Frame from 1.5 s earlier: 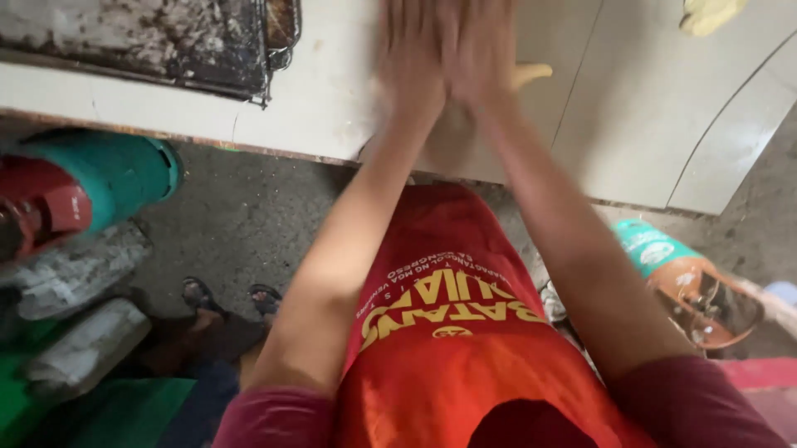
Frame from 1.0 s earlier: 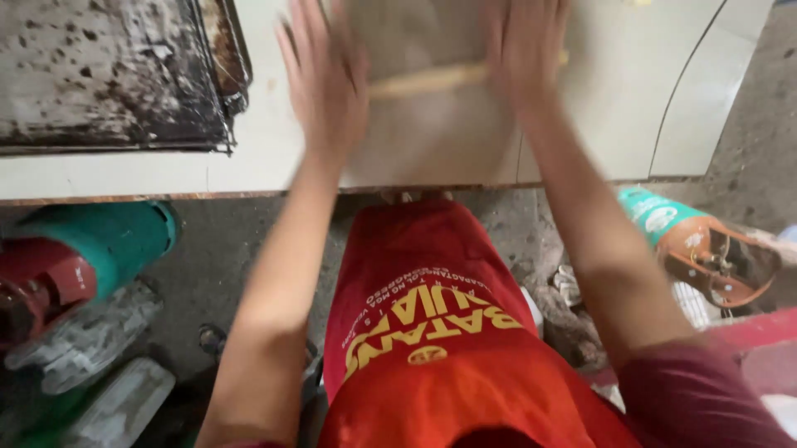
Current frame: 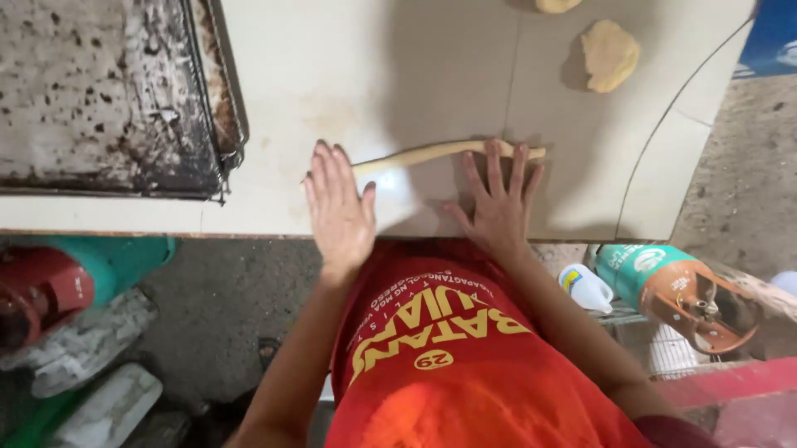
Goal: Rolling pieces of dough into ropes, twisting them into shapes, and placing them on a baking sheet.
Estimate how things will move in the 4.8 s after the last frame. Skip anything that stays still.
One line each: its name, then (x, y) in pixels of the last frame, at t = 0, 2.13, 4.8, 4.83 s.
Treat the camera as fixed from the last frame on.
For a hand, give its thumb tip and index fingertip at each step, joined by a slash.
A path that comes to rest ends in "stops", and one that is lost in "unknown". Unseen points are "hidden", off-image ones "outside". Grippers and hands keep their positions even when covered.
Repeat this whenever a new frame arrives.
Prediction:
dough piece shaped into a twist: (426, 153) (410, 166) (448, 162) (450, 159)
left hand: (370, 187)/(333, 152) (347, 110)/(326, 63) (435, 220)/(435, 162) (428, 201)/(433, 149)

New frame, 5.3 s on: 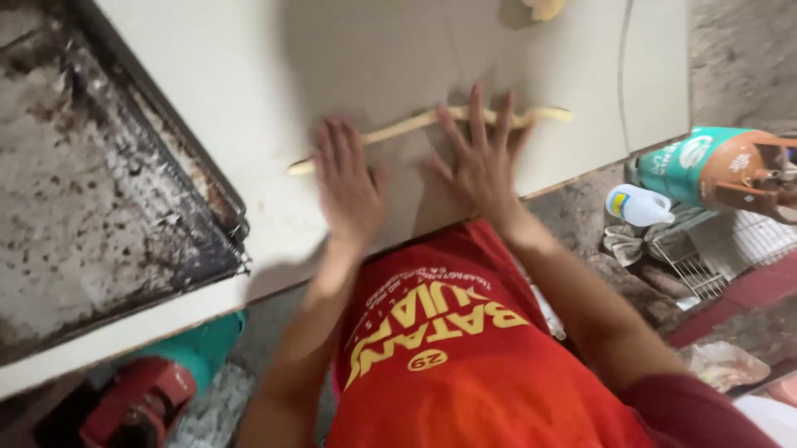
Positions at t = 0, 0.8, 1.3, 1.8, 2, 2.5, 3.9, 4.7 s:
dough piece shaped into a twist: (426, 119) (421, 163) (443, 153) (464, 110) (455, 155) (446, 152) (475, 145) (399, 170)
left hand: (381, 166)/(350, 125) (404, 143)/(380, 109) (337, 156)/(299, 125) (315, 116)/(274, 88) (352, 185)/(316, 159) (428, 183)/(392, 151) (474, 156)/(465, 154) (359, 200)/(354, 204)
right hand: (417, 162)/(438, 106) (415, 175)/(446, 98) (520, 127)/(575, 84) (580, 62)/(577, 51) (530, 159)/(564, 108) (481, 199)/(490, 144) (636, 103)/(640, 103) (448, 112)/(450, 107)

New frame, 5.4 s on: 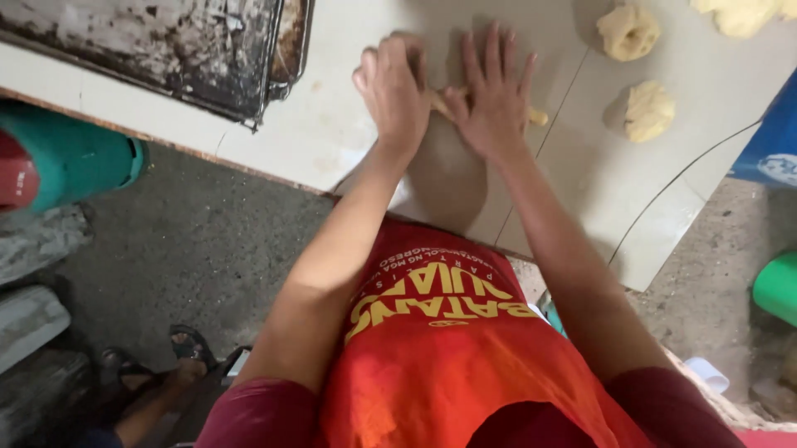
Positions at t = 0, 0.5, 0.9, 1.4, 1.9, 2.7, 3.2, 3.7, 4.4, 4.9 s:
dough piece shaped into a twist: (446, 103) (470, 58) (479, 74) (492, 13) (526, 25) (535, 22) (516, 18) outside outside outside
dough piece shaped into a twist: (628, 31) (628, 31) (628, 31) (628, 31) (628, 31) (628, 31) (628, 31) (628, 31) (629, 24) (473, 167)
left hand: (419, 56)/(415, 53) outside (484, 102)/(466, 23) outside (573, 27)/(569, 17) outside (464, 12)/outside outside outside (324, 3)/outside
right hand: (441, 87)/(467, 36) (459, 67)/(499, 13) (562, 67)/(564, 55) (490, 11)/outside (575, 55)/(580, 52) (564, 44)/(563, 37) (562, 25)/(568, 29) outside (616, 32)/(634, 13) (496, 172)/(515, 158)

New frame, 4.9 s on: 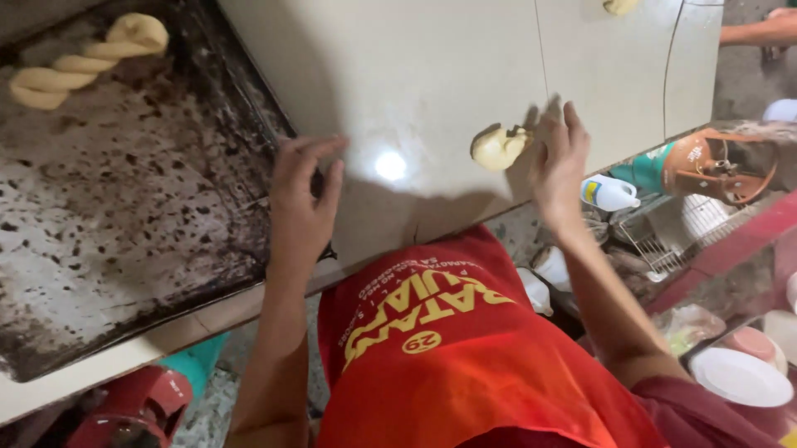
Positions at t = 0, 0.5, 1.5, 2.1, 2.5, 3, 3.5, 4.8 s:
dough piece shaped into a twist: (498, 147) (511, 91) (471, 90) (470, 84) (499, 149) (440, 85) (471, 135) (505, 177)
left hand: (337, 161)/(343, 140) (518, 159)/(504, 86) (445, 89)/(426, 54) (453, 78)/(440, 61) (483, 195)/(475, 165) (416, 113)/(398, 91) (453, 110)/(461, 119) (513, 226)/(514, 193)
right hand: (529, 145)/(538, 124) (469, 25)/outside unknown

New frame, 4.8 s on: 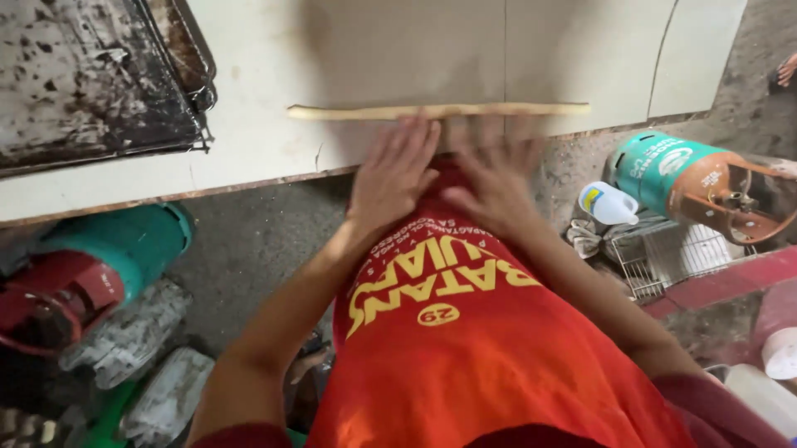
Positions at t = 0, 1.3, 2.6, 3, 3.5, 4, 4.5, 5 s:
dough piece shaped into a twist: (438, 111) (450, 69) (480, 1) (467, 58) (457, 42) (478, 13) (486, 82) (617, 69)
left hand: (427, 165)/(428, 120) (436, 107)/(414, 54) (346, 7)/outside (427, 94)/(405, 46) (369, 52)/outside (345, 7)/outside (478, 110)/(485, 43) (586, 127)/(590, 103)
right hand: (451, 185)/(457, 133) (433, 140)/(430, 69) outside (415, 128)/(417, 54) (502, 22)/outside outside (633, 88)/(665, 61) (772, 7)/outside

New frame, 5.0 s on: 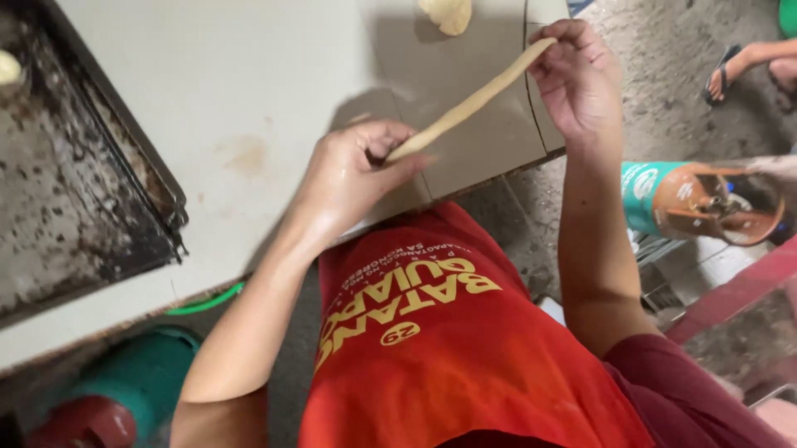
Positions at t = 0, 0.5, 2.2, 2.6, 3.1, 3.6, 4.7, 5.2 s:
dough piece shaped into a twist: (448, 119) (368, 158) (354, 45) (366, 55) (366, 49) (361, 53) (353, 56) outside
left hand: (421, 162)/(421, 146) (316, 170)/(301, 171) unknown
right hand: (546, 54)/(553, 38) (430, 117)/(436, 118) outside (422, 51)/(427, 43) (428, 41)/(437, 41) (403, 45)/(393, 33) (391, 35)/(397, 31) (27, 101)/(36, 94)

